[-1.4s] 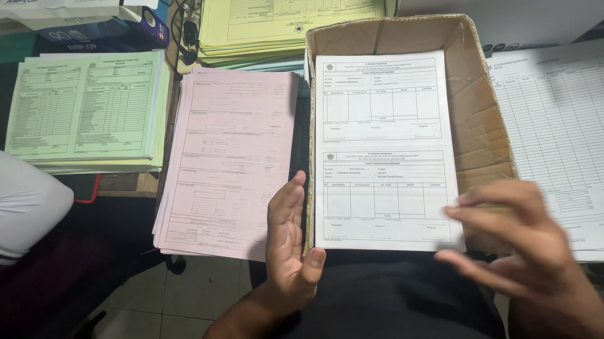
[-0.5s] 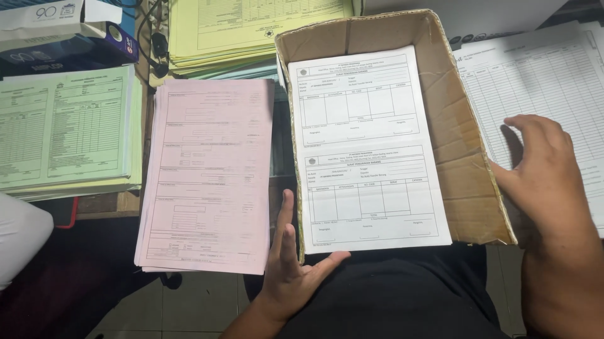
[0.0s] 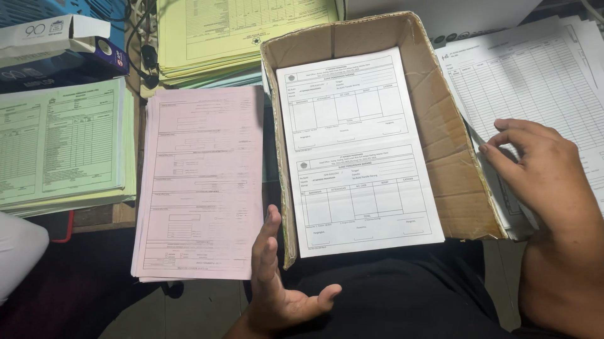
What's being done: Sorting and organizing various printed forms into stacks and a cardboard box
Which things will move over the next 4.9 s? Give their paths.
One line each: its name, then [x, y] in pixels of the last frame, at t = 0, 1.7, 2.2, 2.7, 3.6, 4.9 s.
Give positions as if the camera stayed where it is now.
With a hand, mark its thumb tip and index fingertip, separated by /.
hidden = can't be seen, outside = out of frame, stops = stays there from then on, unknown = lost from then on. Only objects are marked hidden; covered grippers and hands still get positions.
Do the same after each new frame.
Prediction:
faintly printed pink form: [203, 182] [187, 184] [194, 187] [176, 165] [302, 180] [347, 155]
white blank table form: [528, 113] hidden hidden [500, 122] [501, 122] [524, 121]
left hand: [337, 288]/[271, 242] [237, 207]/[230, 192] [243, 212]/[253, 196] [226, 201]/[212, 184] [257, 227]/[268, 220] [373, 249]/[375, 237]

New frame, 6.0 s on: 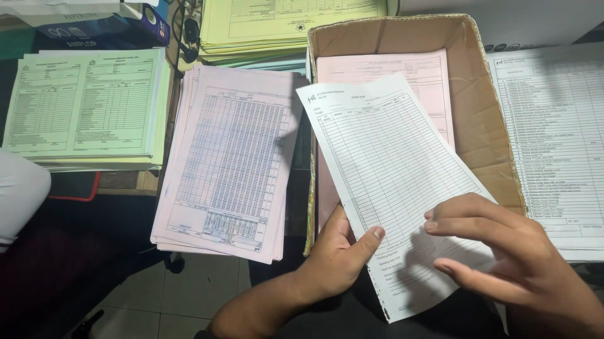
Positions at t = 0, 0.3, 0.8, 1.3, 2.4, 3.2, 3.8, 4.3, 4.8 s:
white blank table form: [396, 184] [390, 184] [394, 157] [385, 151] stops
white checklist form: [557, 151] [557, 151] [557, 151] [557, 151] [557, 151] [571, 129] [518, 124] [524, 126] [520, 122]
left hand: [381, 228]/[381, 197] [364, 215]/[364, 185] [375, 322]/[355, 265] [321, 272]/[299, 227] [369, 249]/[307, 238] [246, 217]/[246, 205] [283, 192]/[274, 172] [271, 183]/[267, 167] [273, 182]/[265, 174]
right hand: [443, 267]/[426, 230] [429, 299]/[395, 259] [405, 279]/[374, 237] [444, 255]/[452, 224] [508, 159]/[532, 131] [524, 155]/[529, 169] [516, 154]/[526, 171] stops

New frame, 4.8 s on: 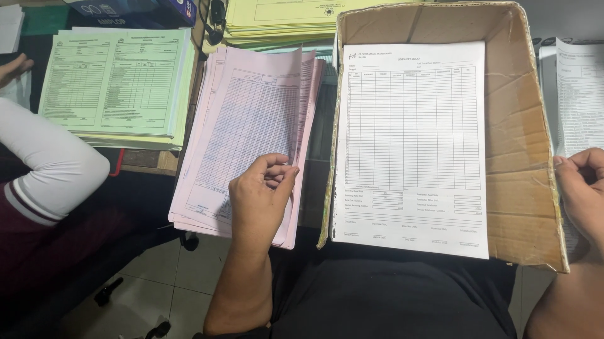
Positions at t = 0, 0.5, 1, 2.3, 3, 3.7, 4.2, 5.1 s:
pink form with dense number table: [247, 144] [244, 137] [294, 104] [415, 181] [374, 132] [374, 132] [374, 132] hidden
white checklist form: [583, 122] [583, 123] [586, 122] [593, 145] [486, 154] [424, 149] [416, 149] [416, 149]
left hand: [295, 170]/[288, 161] [290, 164]/[285, 154] [305, 187]/[304, 176] [389, 278]/[419, 268] [425, 246]/[407, 222] [401, 238]/[354, 155] [324, 277]/[335, 239] [324, 235]/[320, 177]
right hand: [558, 157]/[566, 177] [557, 157]/[566, 176] [558, 158]/[567, 177] [600, 221]/[565, 205] [429, 243]/[412, 214] [449, 259]/[417, 234] [426, 299]/[407, 258] unknown

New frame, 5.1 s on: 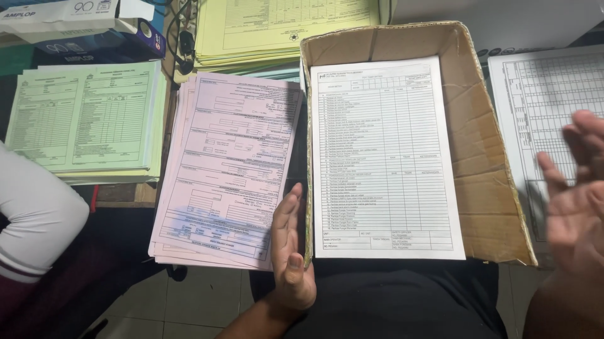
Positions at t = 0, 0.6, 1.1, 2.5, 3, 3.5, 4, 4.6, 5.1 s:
pink form with blue smudge: [229, 172] [229, 172] [229, 172] [229, 174] [230, 173] [230, 174] [223, 173] [230, 170] [228, 146]
left hand: [298, 254]/[292, 197] [274, 276]/[291, 238] [264, 204]/[263, 194] [266, 205]/[266, 186] [285, 204]/[275, 182] [276, 200]/[272, 183] [280, 196]/[266, 191] [262, 183]/[259, 179] [273, 200]/[269, 186]

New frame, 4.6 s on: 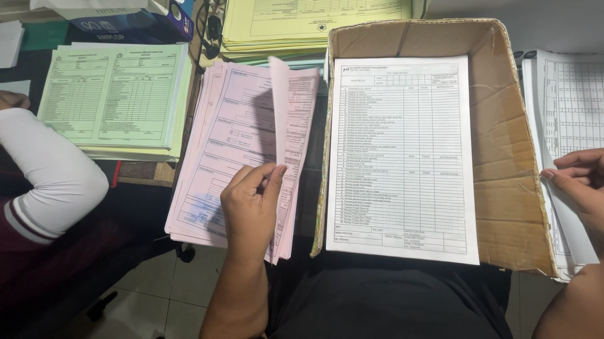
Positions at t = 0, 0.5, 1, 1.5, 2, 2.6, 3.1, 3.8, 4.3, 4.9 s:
pink form with blue smudge: [250, 155] [252, 131] [406, 181] [419, 185] [412, 173] [411, 62] [411, 62] [411, 62] [411, 62] hidden
white sideways grid form: [576, 153] [576, 152] [584, 153] [603, 150] [529, 167] [480, 153] [459, 163] [407, 174] [404, 161] [409, 158]
left hand: [282, 170]/[279, 166] [293, 188]/[290, 173] [343, 187]/[345, 204] [380, 243]/[398, 234] [394, 274]/[423, 236] [428, 322]/[403, 188] [391, 240]/[362, 182] outside/[408, 332] [334, 324]/[352, 304] [314, 244]/[311, 171]
right hand: [544, 172]/[560, 163] [544, 171]/[562, 162] [544, 172]/[561, 164] [572, 169]/[588, 161] [539, 235]/[585, 195] [409, 222]/[415, 189] [411, 263]/[404, 225] [431, 267]/[411, 229] [399, 274]/[391, 205] outside/[585, 138]

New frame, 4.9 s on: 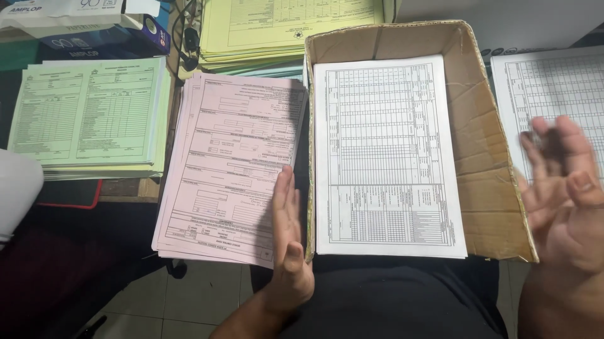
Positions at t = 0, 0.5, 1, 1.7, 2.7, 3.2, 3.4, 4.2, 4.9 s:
white sideways grid form: [554, 141] [554, 141] [554, 141] [554, 141] [554, 141] [586, 147] [588, 146] [574, 140] [536, 144]
left hand: [296, 246]/[292, 175] [307, 253]/[305, 170] [373, 261]/[318, 205] [374, 259]/[324, 200] [375, 258]/[328, 199] [372, 258]/[325, 199] [372, 259]/[325, 199] [274, 278]/[244, 237] [275, 197]/[268, 178]
right hand: [576, 177]/[547, 125] [543, 182]/[484, 133] [537, 157]/[555, 138] [512, 175]/[537, 148] [535, 175]/[549, 159] [563, 172]/[574, 156] [560, 173]/[576, 160] [554, 164]/[556, 191] [522, 178]/[542, 195]

